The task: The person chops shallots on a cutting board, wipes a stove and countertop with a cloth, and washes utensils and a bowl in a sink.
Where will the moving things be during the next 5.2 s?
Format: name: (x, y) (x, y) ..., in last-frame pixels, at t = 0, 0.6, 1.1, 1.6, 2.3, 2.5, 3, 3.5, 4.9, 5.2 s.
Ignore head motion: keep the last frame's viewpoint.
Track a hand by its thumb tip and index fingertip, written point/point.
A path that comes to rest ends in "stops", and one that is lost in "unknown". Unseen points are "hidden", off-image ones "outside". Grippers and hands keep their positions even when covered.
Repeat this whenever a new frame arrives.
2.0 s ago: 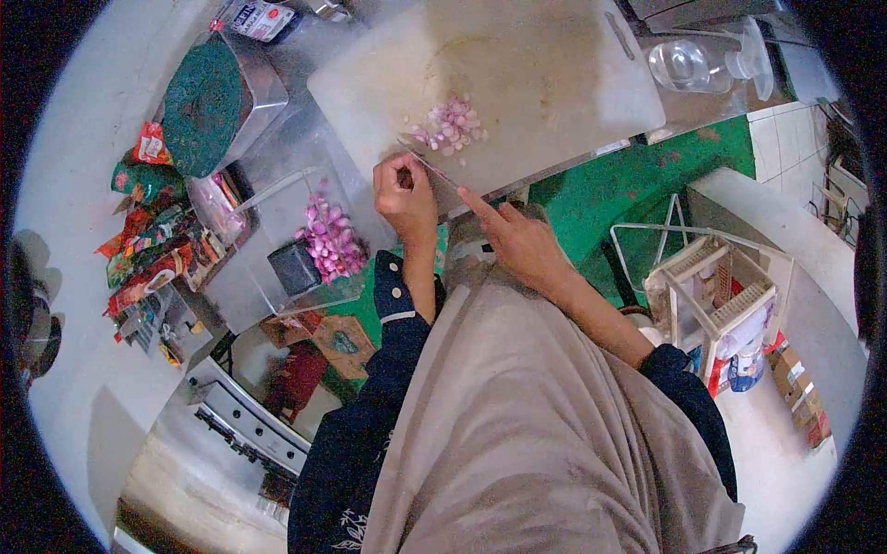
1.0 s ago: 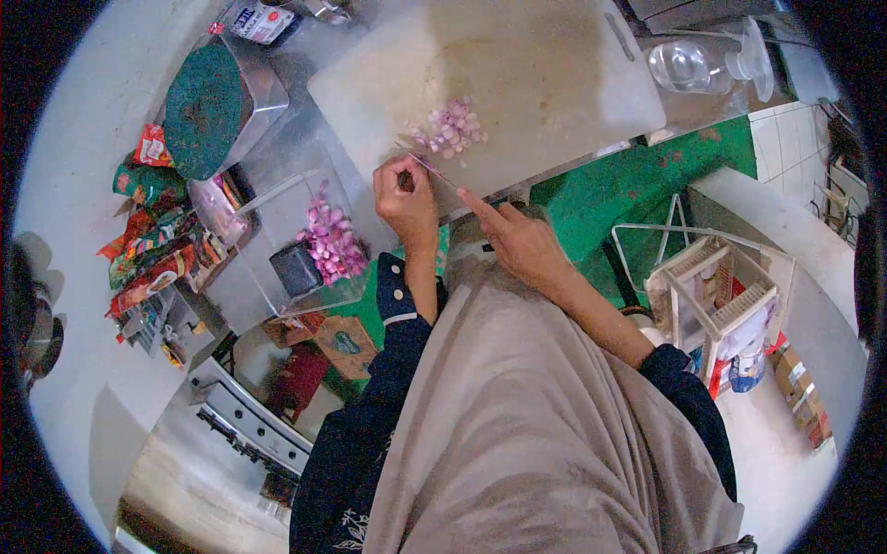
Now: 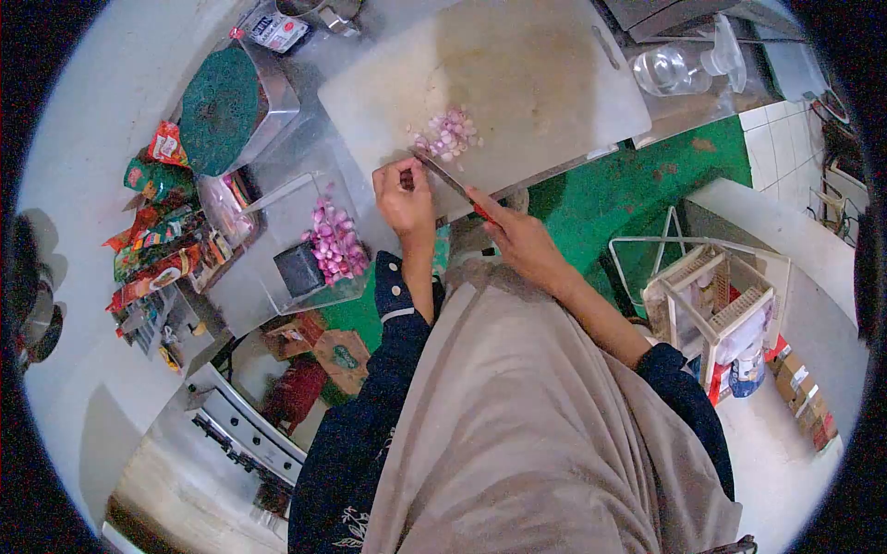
red-handled kitchen knife: (455, 186) (449, 183) (469, 190) (451, 184) (478, 151) (481, 144) (497, 154) (477, 185) (527, 91) (519, 68)
left hand: (415, 167)/(412, 163) (414, 167)/(411, 163) (414, 166)/(410, 164) (415, 167)/(411, 166) (415, 177)/(407, 152) (440, 191)/(437, 152) (436, 192)/(453, 145) (399, 198)/(391, 167) (400, 226)/(391, 201) (305, 307)/(274, 336)
right hand: (486, 227)/(473, 187) (492, 239)/(467, 194) (511, 243)/(493, 204) (495, 232)/(467, 191) (516, 220)/(502, 177) (512, 207)/(513, 163) (534, 220)/(534, 176) (523, 225)/(510, 199) (535, 147)/(531, 114) (542, 131)/(543, 102)

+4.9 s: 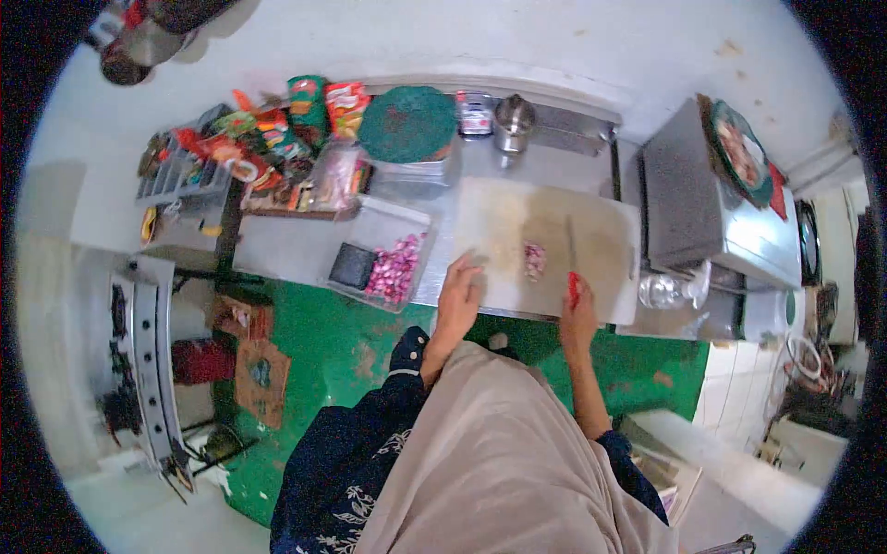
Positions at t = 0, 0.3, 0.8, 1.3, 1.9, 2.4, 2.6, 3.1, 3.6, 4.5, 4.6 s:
wooden-handled knife: hidden (199, 229) (199, 229) (199, 229) (199, 229) (199, 225) (212, 212) (209, 209) (209, 209) (197, 211) (201, 209)
left hand: (468, 287)/(476, 269) (369, 285)/(330, 283) (417, 269)/(379, 283) (333, 417)/(336, 406) (250, 471)/(251, 468) (195, 320)/(197, 317) (176, 279)/(175, 276) (173, 240)/(170, 230) stops
right hand: (567, 293)/(576, 275) (571, 290)/(582, 274) (521, 296)/(522, 276) (344, 393)/(341, 385) (210, 293)/(209, 288) (215, 234)/(210, 221) (219, 220)/(216, 208) (174, 233)/(174, 224) (179, 232)/(177, 220) (208, 217)/(208, 210) (212, 219)/(211, 208)

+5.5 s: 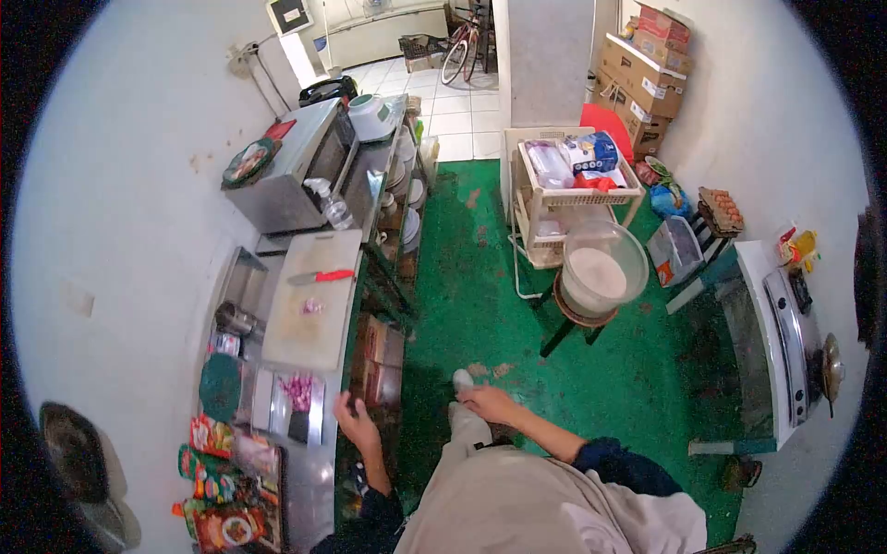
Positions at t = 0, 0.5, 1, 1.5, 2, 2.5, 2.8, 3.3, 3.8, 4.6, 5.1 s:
left hand: (359, 403)/(346, 395) (345, 213)/(318, 209) (348, 199)/(326, 203) (376, 196)/(368, 199) (406, 172)/(403, 176) (451, 173)/(450, 178) (472, 205)/(471, 211) (461, 268)/(462, 279) (520, 346)/(520, 351) (618, 461)/(615, 455) outside
right hand: (467, 405)/(457, 395) (557, 356)/(563, 351) (502, 233)/(503, 231) (426, 128)/(423, 129) (443, 129)/(443, 131) (445, 126)/(444, 127) (433, 137)/(430, 140) (402, 213)/(399, 220) (462, 420)/(470, 430) outside outside

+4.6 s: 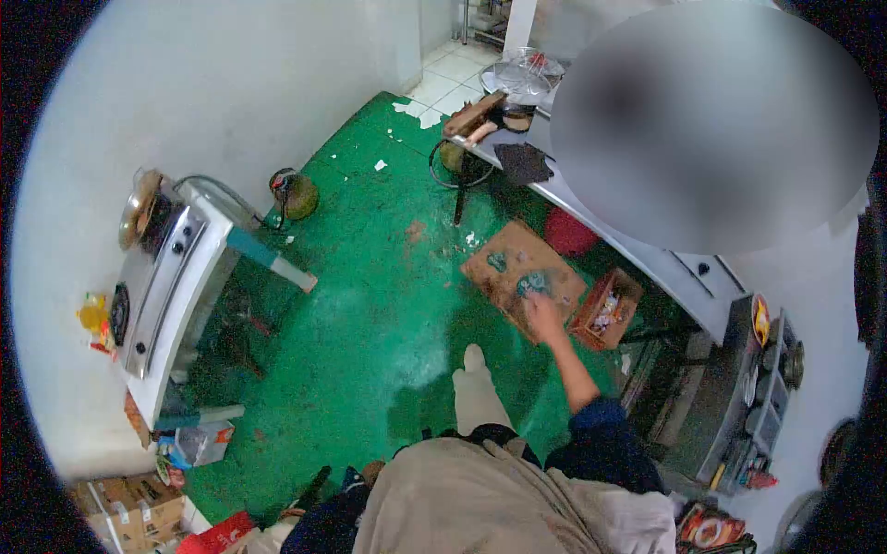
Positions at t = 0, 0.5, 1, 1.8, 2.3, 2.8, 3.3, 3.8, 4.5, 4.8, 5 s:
black cloth: (523, 163) (521, 153) (581, 186) (422, 281) (269, 357) (113, 407) (131, 396) (134, 382) (142, 392) stops
brown cloth: hidden (463, 111) (462, 113) (287, 355) (316, 511) (260, 505) (201, 492) (159, 478) (91, 320) (114, 291) (117, 271)
left hand: (388, 459)/(386, 458) (397, 228)/(393, 228) (454, 128)/(443, 126) (306, 351)/(299, 365) (320, 509)/(321, 515) (266, 503)/(268, 510) (228, 494)/(234, 503) (162, 476)/(166, 485) (81, 346)/(82, 339) (107, 350)/(109, 349) (109, 358)/(113, 358)
right hand: (526, 302)/(526, 296) (522, 192)/(519, 177) (575, 213)/(585, 205) (431, 278)/(433, 279) (273, 349)/(277, 346) (123, 404)/(117, 400) (139, 411)/(131, 402) (140, 397)/(132, 389) (95, 308)/(103, 302) (126, 300)/(121, 285) (129, 276)/(124, 264)

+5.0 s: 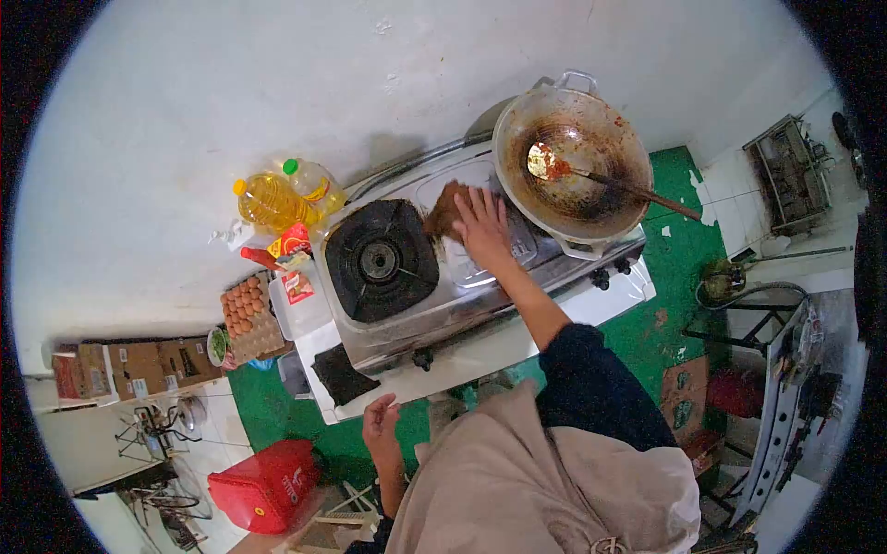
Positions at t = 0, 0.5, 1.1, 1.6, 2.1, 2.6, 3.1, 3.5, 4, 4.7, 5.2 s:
brown cloth: (455, 212) (482, 284) (545, 267) (632, 217) (603, 152) (575, 132) (592, 168) (631, 251) (592, 303) (385, 427) (583, 283)
left hand: (392, 407)/(389, 397) (412, 387)/(413, 378) (478, 376)/(475, 367) (534, 294)/(513, 275) (532, 293)/(519, 298) (522, 300)/(508, 300) (537, 291)/(522, 301) (516, 303)/(494, 289) (538, 357)/(510, 338) (437, 499)/(412, 493) (442, 488)/(421, 481)
right hand: (457, 225)/(458, 196) (489, 301)/(485, 276) (550, 285)/(552, 267) (641, 237)/(644, 211) (608, 166)/(606, 149) (579, 144)/(574, 128) (602, 177)/(595, 168) (640, 264)/(632, 248) (598, 316)/(598, 296) (402, 425)/(391, 415) (568, 295)/(580, 287)

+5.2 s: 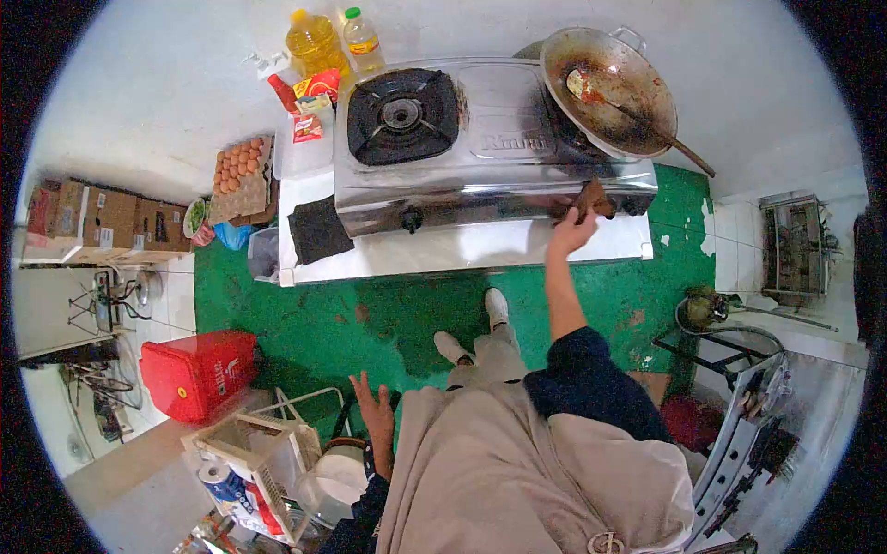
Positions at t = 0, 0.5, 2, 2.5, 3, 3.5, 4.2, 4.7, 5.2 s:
black cloth: (319, 230) (319, 230) (319, 230) (319, 230) (317, 226) (256, 250) (184, 324) (154, 290) (165, 322)
brown cloth: (592, 202) (432, 254) (346, 297) (367, 324) (400, 246) hidden hidden (327, 278) (327, 278)
left hand: (383, 387)/(362, 373) (393, 389)/(375, 376) (383, 407)/(370, 401) (322, 344)/(311, 335) (311, 243)/(291, 239) (269, 272)/(259, 262) (202, 339)/(196, 333) (142, 325)/(136, 316) (129, 323)/(130, 314)
right hand: (575, 209)/(587, 207) (427, 252)/(436, 238) (371, 280)/(361, 278) (393, 310)/(382, 304) (429, 273)/(419, 246) (257, 239)/(240, 235) (161, 298)/(161, 294) (154, 248)/(156, 242) (203, 276)/(193, 267)

